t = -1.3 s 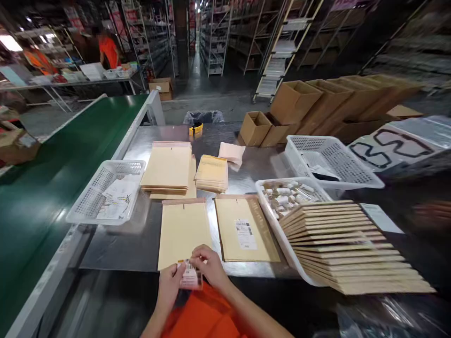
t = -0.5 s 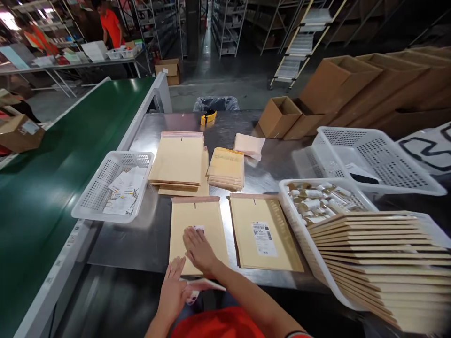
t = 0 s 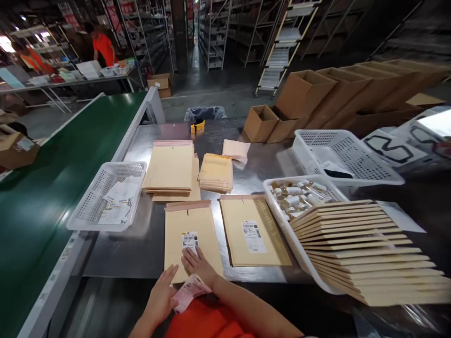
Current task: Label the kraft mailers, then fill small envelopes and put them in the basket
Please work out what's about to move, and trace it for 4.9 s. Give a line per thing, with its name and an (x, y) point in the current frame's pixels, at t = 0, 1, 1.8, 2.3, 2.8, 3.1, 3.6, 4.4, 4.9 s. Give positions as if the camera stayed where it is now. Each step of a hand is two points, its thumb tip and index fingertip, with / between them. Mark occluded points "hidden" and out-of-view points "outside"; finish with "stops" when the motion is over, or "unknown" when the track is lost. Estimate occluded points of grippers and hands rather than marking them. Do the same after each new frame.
strip of shipping labels: (189, 293) (211, 272) (190, 288) (187, 277) (175, 272) (196, 293) (186, 272) (185, 269) (188, 290)
kraft mailer: (192, 241) (251, 232) (251, 232) (251, 232) (251, 232) (251, 232) hidden hidden hidden
kraft mailer: hidden (191, 239) (191, 239) (191, 239) (191, 239) (192, 240) (247, 232) stops
white shipping label: (190, 244) (253, 239) (253, 239) (253, 239) (253, 239) (253, 239) hidden hidden hidden
white shipping label: hidden (214, 268) (187, 250) (189, 244) (191, 243) (192, 243) (249, 239) (253, 237) (253, 237)
white shipping label: hidden hidden hidden hidden (174, 267) (197, 292) (186, 266) (184, 268) (189, 250)
left hand: (175, 304)/(175, 309) (210, 287)/(214, 284) (191, 286)/(192, 290) (176, 292)/(183, 274) (178, 288)/(182, 281) (187, 302)/(194, 293) (187, 287)/(188, 274) (188, 273)/(185, 262) (187, 289)/(189, 292)
right hand: (183, 276)/(179, 263) (236, 254)/(230, 243) (192, 231)/(189, 235) (185, 248)/(181, 234) (190, 276)/(183, 258) (191, 261)/(184, 257) (262, 261)/(248, 254) (192, 265)/(190, 268) (192, 231)/(191, 234)

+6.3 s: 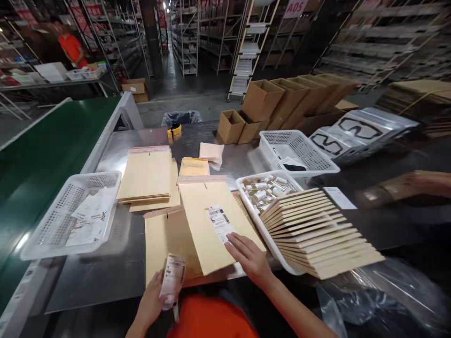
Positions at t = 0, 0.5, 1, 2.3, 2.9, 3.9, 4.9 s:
strip of shipping labels: (172, 280) (190, 279) (174, 282) (163, 284) (170, 275) (169, 282) (163, 311)
kraft mailer: (217, 223) (227, 230) (227, 230) (227, 230) hidden hidden hidden
kraft mailer: (169, 244) (169, 244) (169, 244) (175, 256) (222, 223) (228, 229) (228, 229)
white shipping label: (221, 223) (230, 235) (230, 235) (230, 235) hidden hidden hidden
white shipping label: (173, 274) (190, 274) (174, 280) (172, 261) (224, 229) (230, 236) (230, 236)
white shipping label: hidden hidden hidden (162, 281) (170, 270) (167, 279) (172, 255)
left hand: (168, 293)/(169, 275) (185, 298)/(188, 280) (175, 299)/(168, 273) (161, 294)/(165, 283) (168, 289)/(173, 275) (165, 268)/(164, 279) (149, 310)/(152, 317)
right hand: (235, 254)/(224, 246) (204, 255)/(200, 244) (177, 272)/(176, 271) (171, 299)/(160, 281) (235, 254)/(223, 250) (168, 259)/(168, 262) (164, 276)/(157, 258)

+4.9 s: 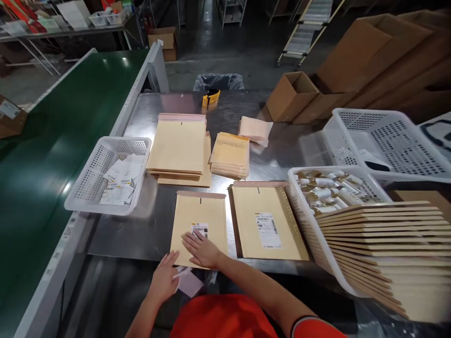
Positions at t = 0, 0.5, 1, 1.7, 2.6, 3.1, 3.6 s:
strip of shipping labels: (189, 282) (184, 279) hidden hidden (147, 287) outside (117, 277)
kraft mailer: (200, 229) (201, 231) (276, 225) (270, 223) stops
white shipping label: (199, 234) (199, 234) (275, 231) stops
white label backing paper: hidden hidden hidden hidden (169, 308) (138, 302) hidden
right hand: (190, 251)/(184, 232) (192, 266)/(186, 246) (276, 255)/(266, 246) unknown

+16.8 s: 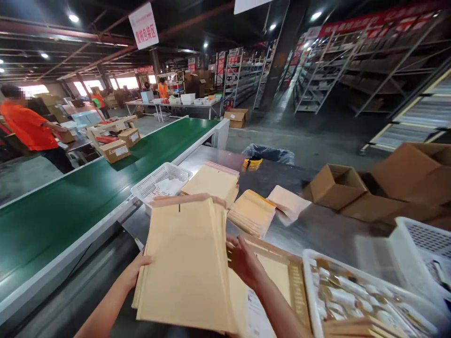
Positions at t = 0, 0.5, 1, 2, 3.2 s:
stack of kraft mailers: (186, 261) (183, 254) (185, 244) (189, 255) (189, 253)
left hand: (156, 260)/(162, 247) (162, 235)/(160, 242) (163, 241)/(170, 234) (140, 241)/(139, 240) (137, 242)/(139, 239)

